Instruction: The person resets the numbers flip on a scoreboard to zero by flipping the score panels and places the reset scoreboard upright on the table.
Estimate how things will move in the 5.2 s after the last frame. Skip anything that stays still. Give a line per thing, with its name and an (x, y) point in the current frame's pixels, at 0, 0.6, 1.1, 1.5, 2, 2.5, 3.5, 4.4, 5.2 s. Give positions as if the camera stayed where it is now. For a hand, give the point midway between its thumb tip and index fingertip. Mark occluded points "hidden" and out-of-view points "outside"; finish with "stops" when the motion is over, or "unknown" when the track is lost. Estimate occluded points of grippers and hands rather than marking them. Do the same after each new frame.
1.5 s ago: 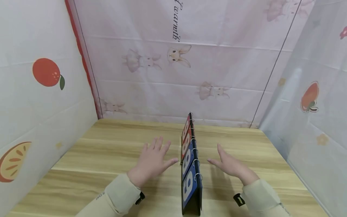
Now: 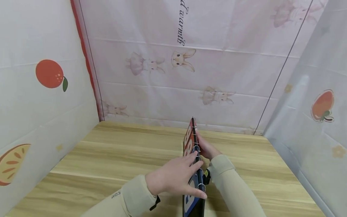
right hand: (190, 135) (203, 123) (194, 116) (187, 124) (196, 128) (189, 133) (196, 118) (196, 124) (190, 134)

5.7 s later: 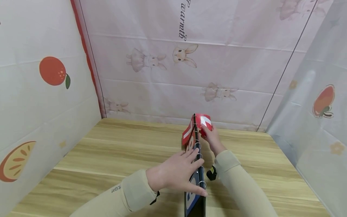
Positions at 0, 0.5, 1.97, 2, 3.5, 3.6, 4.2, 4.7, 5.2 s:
right hand: (203, 123) (197, 116) (195, 131) (193, 133) (201, 112) (198, 112) (188, 117) (186, 124) (186, 124)

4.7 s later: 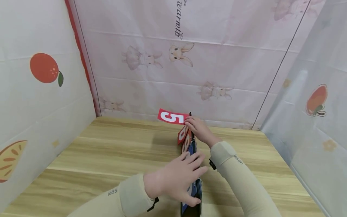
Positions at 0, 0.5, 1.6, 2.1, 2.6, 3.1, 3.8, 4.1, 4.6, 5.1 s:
left hand: (202, 183) (200, 189) (204, 190) (207, 188) stops
right hand: (182, 123) (183, 123) (191, 130) (202, 121) (196, 112) (187, 123) (190, 119) (193, 126) (191, 131) (198, 129)

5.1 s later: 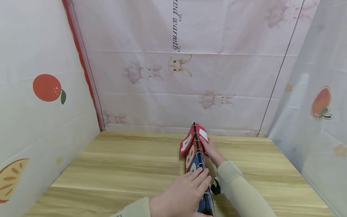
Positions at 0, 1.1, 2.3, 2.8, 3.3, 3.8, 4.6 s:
right hand: (200, 137) (199, 126) (189, 132) (188, 132) (196, 135) (193, 140) (205, 131)

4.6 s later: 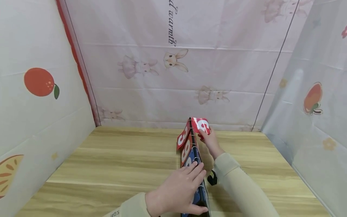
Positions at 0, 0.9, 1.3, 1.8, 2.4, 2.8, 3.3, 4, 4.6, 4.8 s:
right hand: (201, 127) (197, 117) (187, 123) (185, 125) (185, 126) (193, 131) (191, 136) (196, 120) (186, 120) (184, 123)

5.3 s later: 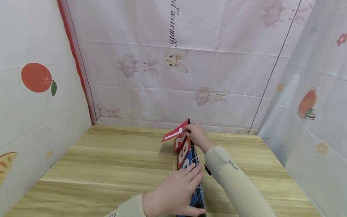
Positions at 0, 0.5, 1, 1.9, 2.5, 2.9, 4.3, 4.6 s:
right hand: (181, 132) (181, 132) (181, 129) (194, 131) (193, 119) (186, 124) (189, 145) (191, 144)

